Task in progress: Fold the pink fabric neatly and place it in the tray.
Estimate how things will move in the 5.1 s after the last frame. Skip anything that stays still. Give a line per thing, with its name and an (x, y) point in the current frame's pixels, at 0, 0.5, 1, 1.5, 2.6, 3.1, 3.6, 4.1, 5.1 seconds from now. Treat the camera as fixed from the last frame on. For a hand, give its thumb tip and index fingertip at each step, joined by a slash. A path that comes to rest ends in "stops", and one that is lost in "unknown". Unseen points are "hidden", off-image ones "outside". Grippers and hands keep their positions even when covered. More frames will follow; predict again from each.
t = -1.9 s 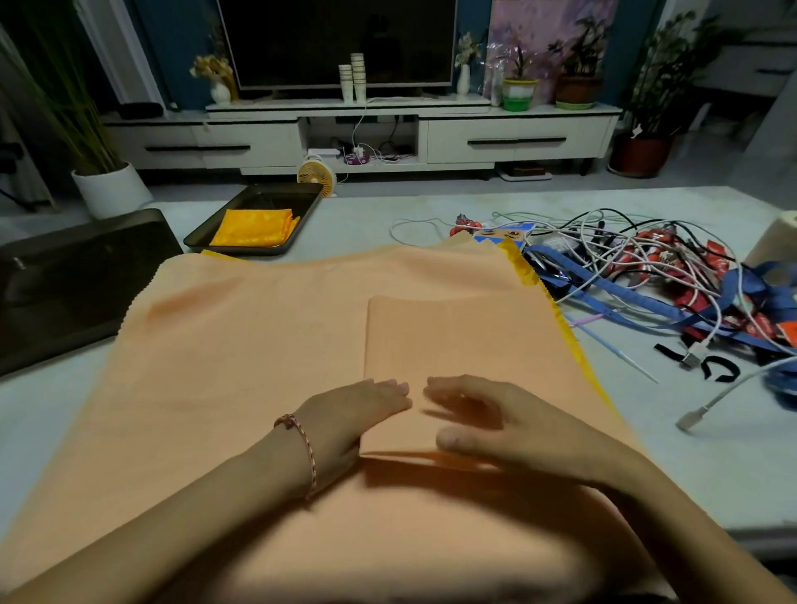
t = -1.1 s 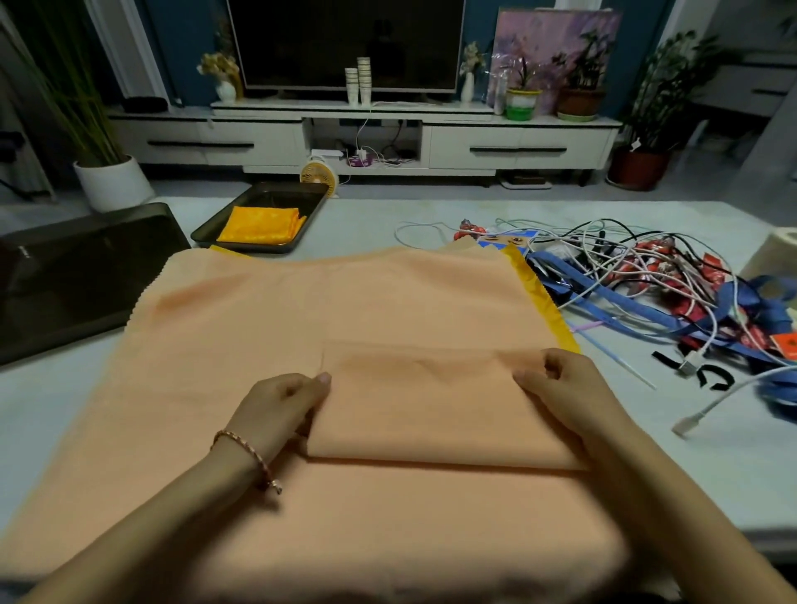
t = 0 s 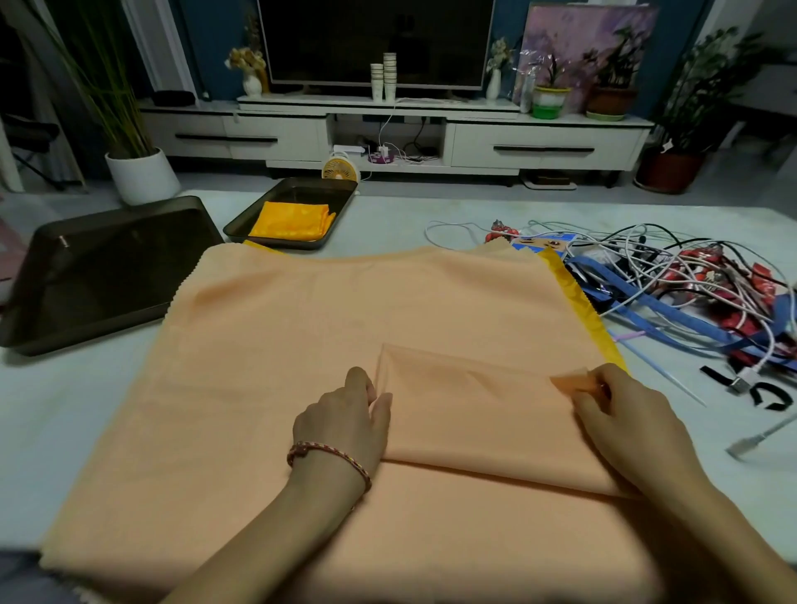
peach-pink cloth: (486, 421) (526, 422) (482, 418) (486, 412) (396, 473) (380, 401) (364, 400) (371, 405) (261, 211)
left hand: (384, 378)/(365, 385) (433, 391)/(427, 343) (411, 385)/(374, 329) (436, 389)/(415, 381) (335, 510)/(378, 468) (337, 399)/(315, 369) (338, 416)/(343, 359) (378, 376)/(365, 372) (202, 239)/(200, 239)
right hand: (581, 392)/(588, 390) (433, 395)/(422, 361) (537, 420)/(526, 356) (479, 386)/(487, 297) (438, 512)/(420, 476) (420, 374)/(439, 376) (358, 392)/(376, 345) (392, 377)/(417, 327) (306, 206)/(289, 192)

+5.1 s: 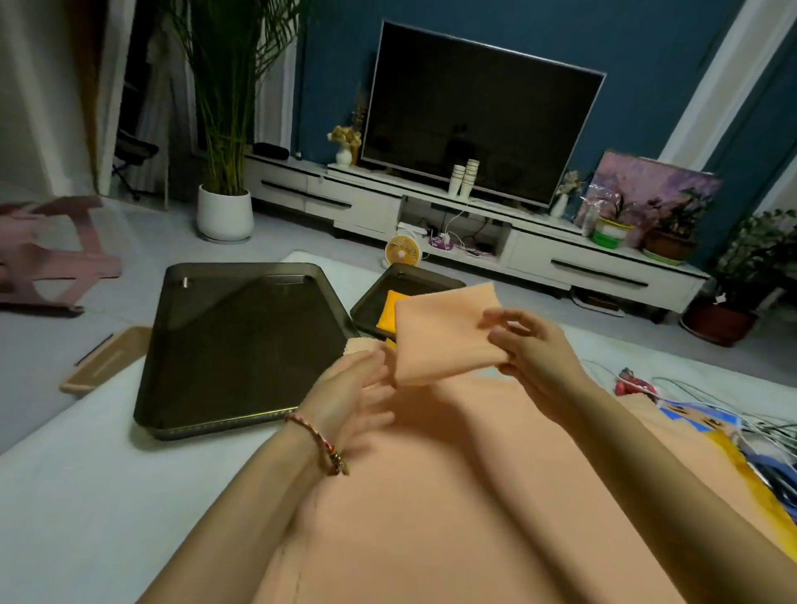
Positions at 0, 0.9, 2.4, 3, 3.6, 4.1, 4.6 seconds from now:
peach-pink cloth: (448, 333) (415, 311) stops
peach-pink cloth: (486, 479) (486, 479) (544, 569) outside outside outside outside
left hand: (385, 351)/(388, 353) (415, 402)/(425, 393) (543, 581)/(547, 529) outside outside unknown
right hand: (489, 335)/(480, 318) (469, 351)/(471, 334) outside outside outside outside (729, 569)/(746, 590)

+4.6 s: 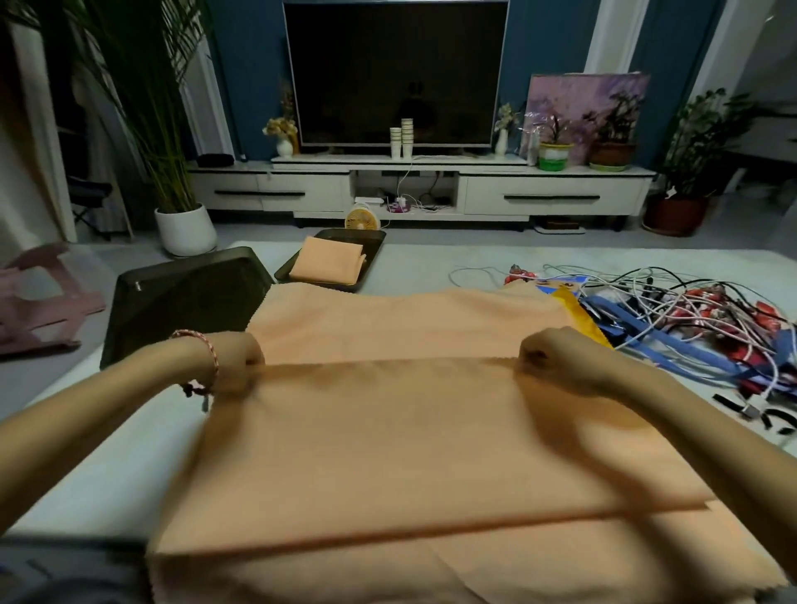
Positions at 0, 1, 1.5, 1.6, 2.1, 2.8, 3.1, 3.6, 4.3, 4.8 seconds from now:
peach-pink cloth: (411, 436) (395, 402) (388, 400) (386, 401) (375, 398) (380, 393) (401, 386) (403, 388) (405, 383) (403, 391)
left hand: (237, 386)/(232, 389) (288, 334)/(272, 336) (281, 317)/(272, 331) (280, 317)/(275, 329) (269, 314)/(267, 327) (272, 320)/(253, 318) (384, 379)/(369, 352) (399, 412)/(388, 364) (426, 417)/(399, 369) (460, 431)/(452, 381)
right hand: (516, 362)/(526, 371) (474, 324)/(479, 328) (465, 321)/(478, 325) (467, 321)/(476, 324) (429, 318)/(436, 323) (428, 315)/(433, 305) (380, 369)/(387, 340) (505, 349)/(523, 328) (558, 354)/(579, 357) (587, 366)/(606, 381)

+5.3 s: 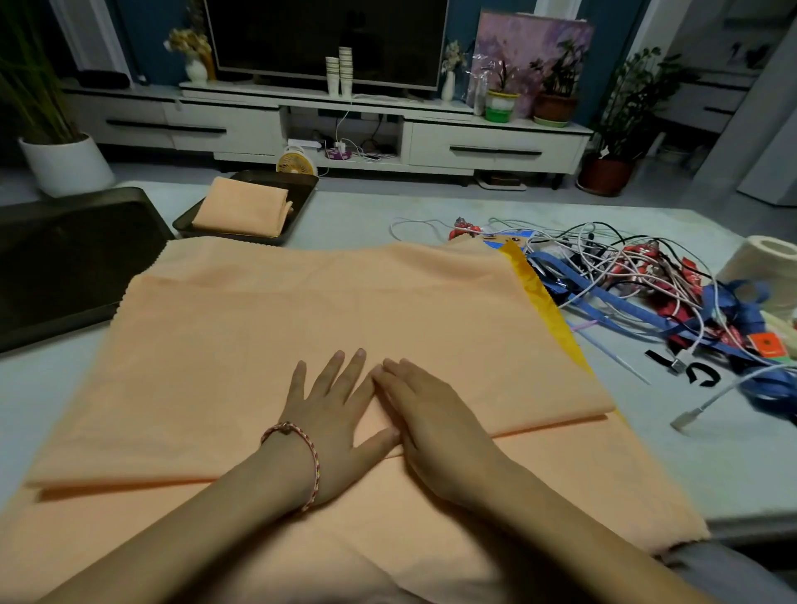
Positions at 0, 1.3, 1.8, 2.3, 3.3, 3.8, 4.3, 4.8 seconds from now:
peach-pink cloth: (330, 361) (357, 371) (368, 368) (359, 381) (434, 392) (432, 388) (433, 381) (436, 388)
left hand: (398, 437)/(388, 352) (132, 487)/(149, 469) unknown
right hand: (390, 411)/(377, 368) (323, 453)/(315, 393) (364, 456)/(327, 394) (409, 378)/(394, 357) (509, 369)/(505, 340) (512, 367)/(505, 344) (405, 429)/(398, 407) (499, 435)/(506, 369)

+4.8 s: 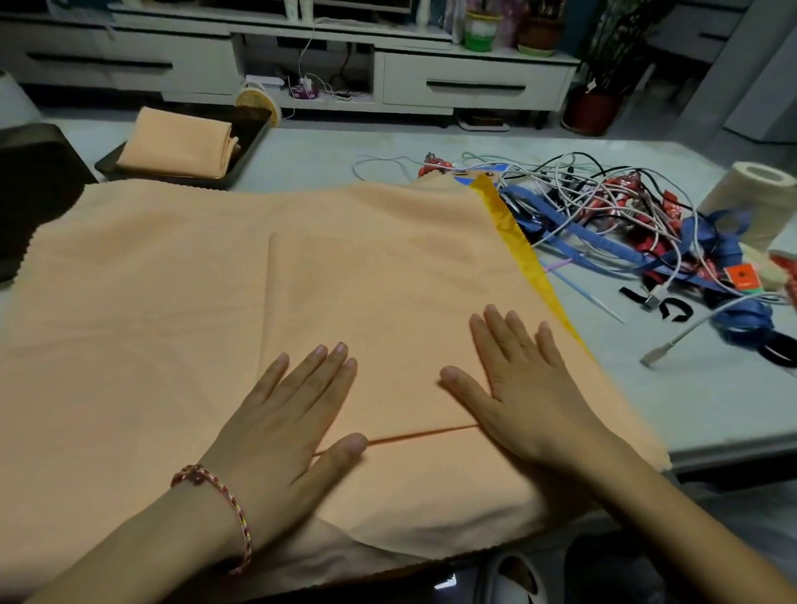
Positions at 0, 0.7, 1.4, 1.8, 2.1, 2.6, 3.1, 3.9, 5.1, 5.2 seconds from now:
peach-pink cloth: (392, 330) (397, 333) (388, 330) (373, 319) (371, 327) (366, 341) (355, 341) (365, 339) (346, 314) (367, 319)
left hand: (359, 419)/(344, 365) (321, 367)/(311, 295) (258, 351)/(282, 305) unknown
right hand: (455, 374)/(471, 308) (366, 384)/(358, 314) (362, 378)/(354, 310) (342, 380)/(355, 366) unknown

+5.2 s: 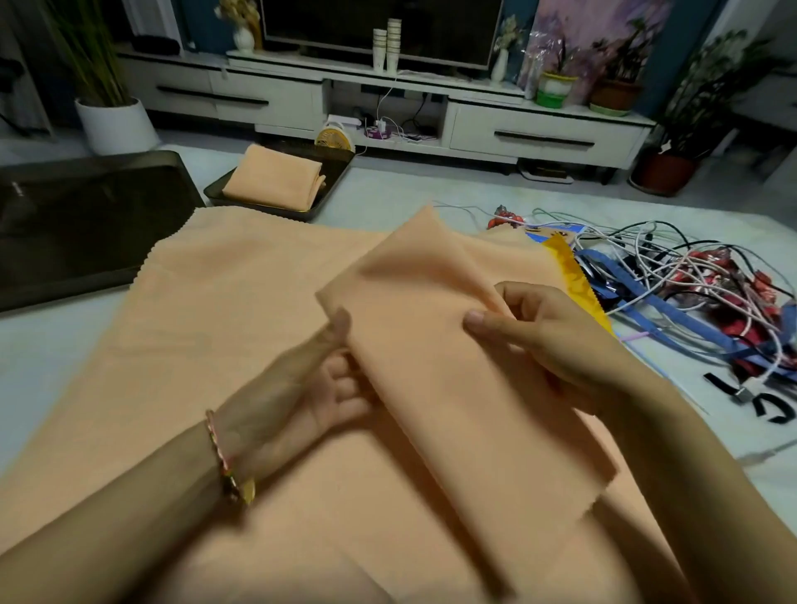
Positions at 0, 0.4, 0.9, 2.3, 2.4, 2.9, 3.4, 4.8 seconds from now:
peach-pink cloth: (461, 386) (406, 412) (408, 403) (278, 244) (279, 204) (264, 176) (273, 171) (273, 171)
left hand: (368, 330)/(397, 334) (380, 336)/(379, 347) (383, 346)/(385, 338) (204, 241)/(211, 240) (187, 224)/(187, 224) (188, 227)/(193, 222) (203, 237)/(217, 233) (387, 517)/(401, 489)
right hand: (460, 319)/(463, 326) (451, 365)/(438, 369) (460, 347)/(441, 334) (321, 258)/(312, 212) (302, 213)/(297, 170) (284, 194)/(291, 177) (305, 207)/(314, 186) outside/(433, 547)

